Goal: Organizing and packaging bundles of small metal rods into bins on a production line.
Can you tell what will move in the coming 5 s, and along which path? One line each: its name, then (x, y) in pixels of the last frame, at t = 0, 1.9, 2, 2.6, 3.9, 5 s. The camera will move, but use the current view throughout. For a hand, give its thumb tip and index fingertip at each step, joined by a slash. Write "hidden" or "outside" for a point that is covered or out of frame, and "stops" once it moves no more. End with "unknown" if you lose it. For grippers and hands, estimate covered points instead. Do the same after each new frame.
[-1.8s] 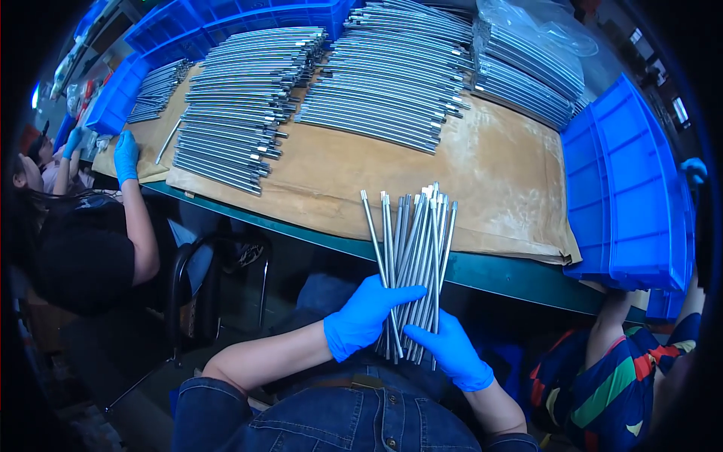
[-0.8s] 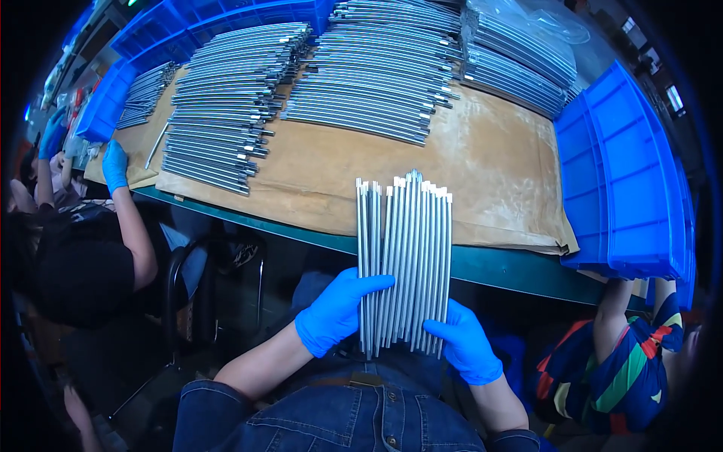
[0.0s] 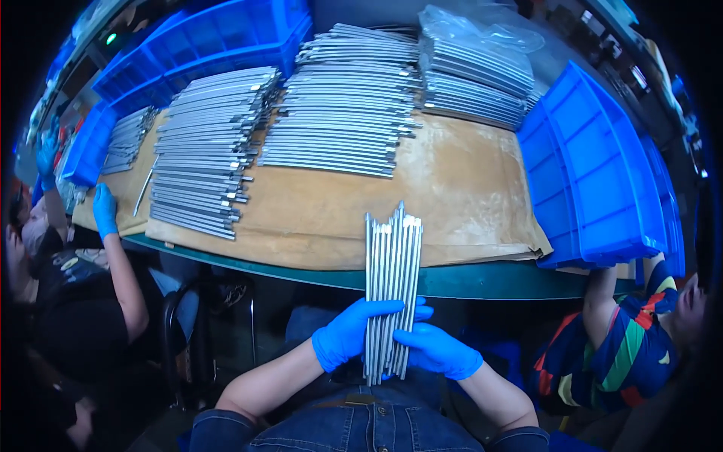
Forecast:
bundle of metal rods: (391, 292) (364, 184) (360, 185) (314, 191) (343, 174) (319, 175)
left hand: (402, 303)/(419, 297) (395, 181)/(411, 135) (391, 179)/(406, 134) (310, 199)/(334, 158) (340, 140)/(348, 114) (300, 165)/(310, 139)
right hand: (399, 329)/(380, 325) (349, 235)/(345, 216) (349, 236)/(345, 216) (342, 236)/(338, 213) (343, 207)/(336, 184) (335, 208)/(331, 178)

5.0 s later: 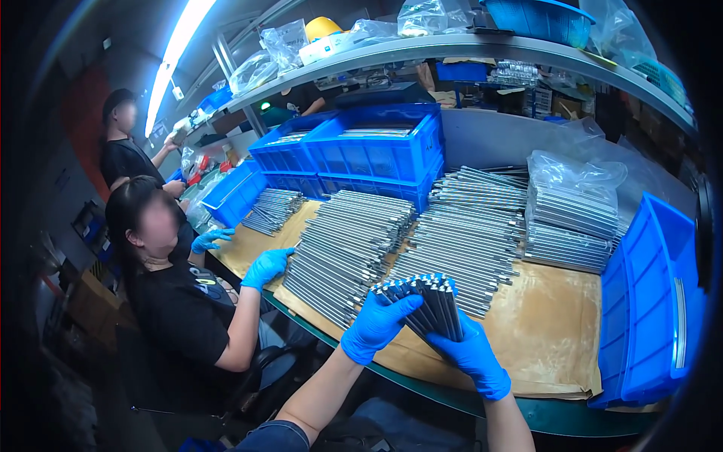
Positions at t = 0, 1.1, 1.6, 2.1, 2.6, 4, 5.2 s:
bundle of metal rods: (427, 307) (427, 307) (401, 321) (399, 323) (408, 315) (697, 224) hidden
left hand: (415, 299)/(426, 280) (406, 305)/(417, 271) (385, 332)/(414, 278) (400, 344)/(422, 303) (416, 334)/(437, 300) (415, 345)/(421, 338) (434, 358)/(436, 343)
right hand: (432, 333)/(435, 310) (427, 334)/(431, 315) (417, 345)/(418, 328) (406, 348)/(413, 326) (416, 343)/(419, 308) (690, 256)/(699, 244) (614, 215)/(617, 204)

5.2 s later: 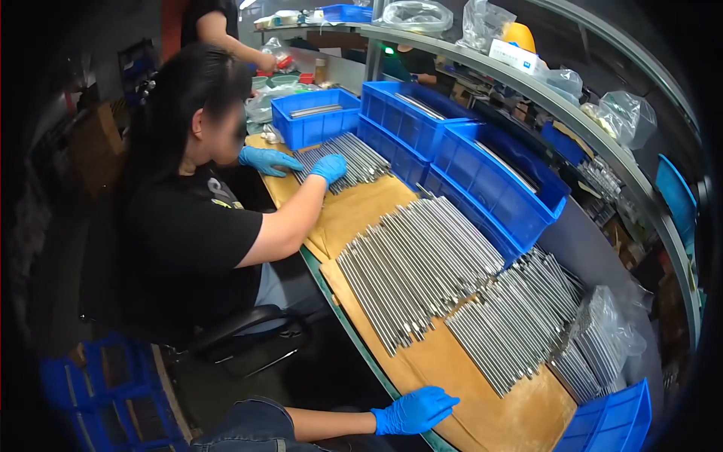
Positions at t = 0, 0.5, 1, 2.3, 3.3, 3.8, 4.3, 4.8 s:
bundle of metal rods: hidden hidden hidden (466, 361) (469, 355) (463, 361) (467, 362) (489, 393)
left hand: (448, 413)/(456, 400) (447, 416)/(456, 403) (447, 414)/(454, 403) (444, 413)/(455, 400) (471, 441)/(481, 421) outside/(476, 440) (448, 419)/(456, 406) (504, 397)/(524, 377)

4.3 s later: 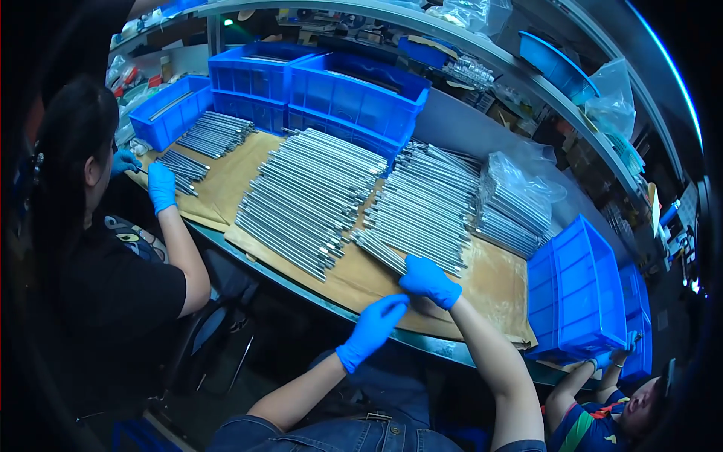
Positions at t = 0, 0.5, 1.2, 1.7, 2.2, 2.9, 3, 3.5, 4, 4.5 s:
bundle of metal rods: (393, 260) (424, 270) (446, 278) (435, 274) (422, 318) (416, 346) (412, 346) stops
left hand: (405, 313)/(406, 300) (437, 263)/(447, 242) (473, 294)/(487, 277) (450, 304)/(462, 292) (439, 295)/(440, 300) (420, 357)/(423, 365) (420, 357)/(422, 365) (417, 351)/(420, 358) (408, 356)/(408, 358) (414, 360)/(413, 358)
right hand: (408, 276)/(409, 269) (412, 297)/(413, 277) (406, 304)/(408, 288) (400, 301)/(407, 280) (422, 352)/(408, 348) (399, 372)/(394, 373) (398, 374)/(389, 373) (403, 375)/(381, 374) (408, 380)/(390, 376) (418, 388)/(407, 382)

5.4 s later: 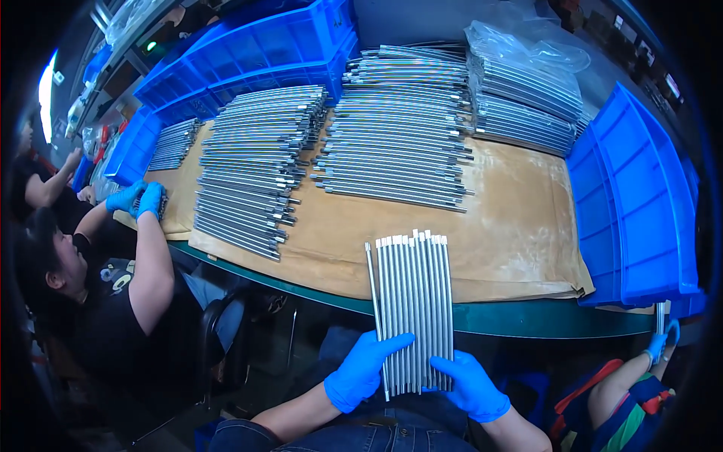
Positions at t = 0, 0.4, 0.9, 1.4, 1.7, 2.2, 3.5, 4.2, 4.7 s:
right hand: (430, 370)/(422, 351) (427, 372)/(405, 350) (421, 377)/(407, 352) (431, 372)/(423, 356) (431, 375)/(423, 363) (429, 378)/(425, 368) (426, 380)/(417, 365) stops

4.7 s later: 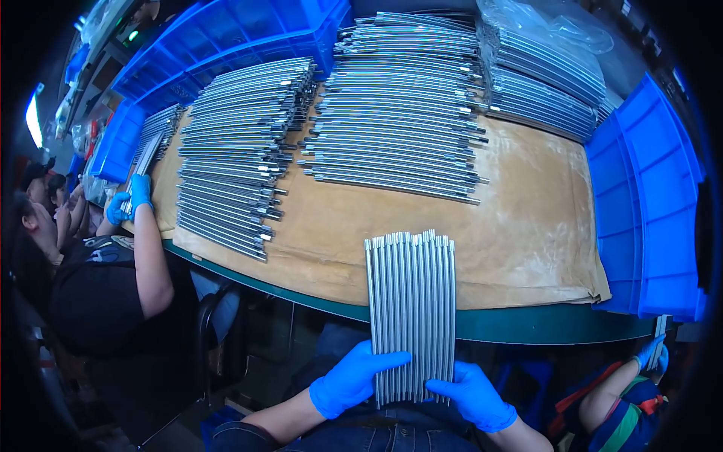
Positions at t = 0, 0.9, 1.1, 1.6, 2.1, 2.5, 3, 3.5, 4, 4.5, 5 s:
left hand: (404, 354)/(413, 338) (403, 335)/(417, 324) (390, 333)/(407, 325) (399, 351)/(408, 334) (387, 345)/(406, 335) (411, 350)/(418, 332) (396, 350)/(412, 334) (394, 348)/(411, 333) (398, 350)/(414, 335) (397, 349)/(411, 335) (410, 350)/(425, 336)
right hand: (428, 385)/(422, 372) (451, 368)/(401, 351) (450, 369)/(401, 350) (451, 370)/(408, 348) (433, 380)/(408, 349) (417, 381)/(407, 355) (428, 382)/(411, 356) (418, 380)/(411, 360) (424, 380)/(413, 359) (425, 379)/(412, 361) (422, 369)/(403, 362)

